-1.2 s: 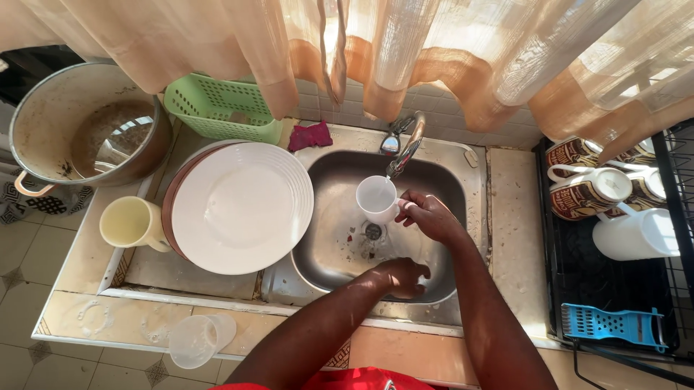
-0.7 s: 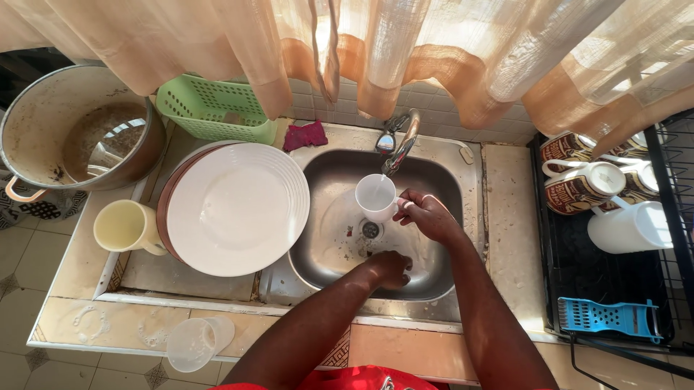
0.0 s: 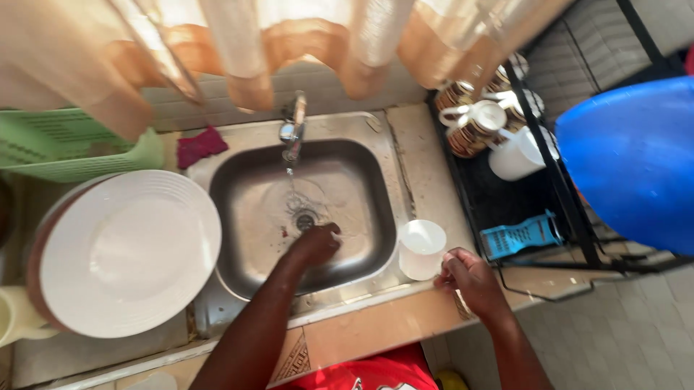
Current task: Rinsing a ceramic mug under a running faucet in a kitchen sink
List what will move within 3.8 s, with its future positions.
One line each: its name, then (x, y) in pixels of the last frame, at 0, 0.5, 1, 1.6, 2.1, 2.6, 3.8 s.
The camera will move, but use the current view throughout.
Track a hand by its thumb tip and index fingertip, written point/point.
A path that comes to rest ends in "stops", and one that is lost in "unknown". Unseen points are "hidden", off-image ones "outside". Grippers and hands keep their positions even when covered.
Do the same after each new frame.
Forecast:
white ceramic mug with pinkish handle: (422, 249) (448, 242) (437, 204) (308, 194) (297, 187) (293, 183) (381, 157)
left hand: (335, 244)/(338, 232) (331, 241)/(333, 232) (324, 236)/(321, 227) (335, 252)/(314, 224) (337, 258)/(315, 227) (324, 239)/(313, 225) (320, 238)/(311, 222)
right hand: (446, 257)/(444, 271) (452, 226)/(454, 241) (424, 205)/(434, 216) (331, 209)/(329, 214) (319, 202)/(318, 208) (314, 198)/(316, 207) (398, 171)/(400, 169)

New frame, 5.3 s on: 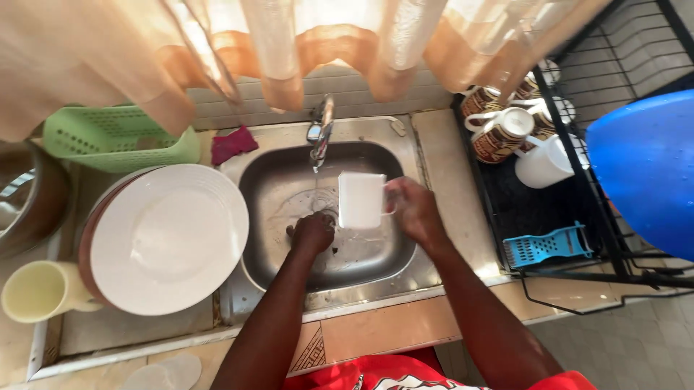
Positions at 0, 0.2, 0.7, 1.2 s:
white ceramic mug with pinkish handle: (362, 200) (443, 165) (530, 193) (521, 195)
right hand: (391, 191)/(384, 190) (464, 184)/(456, 188) (517, 195)/(553, 176) (500, 190)/(515, 159)

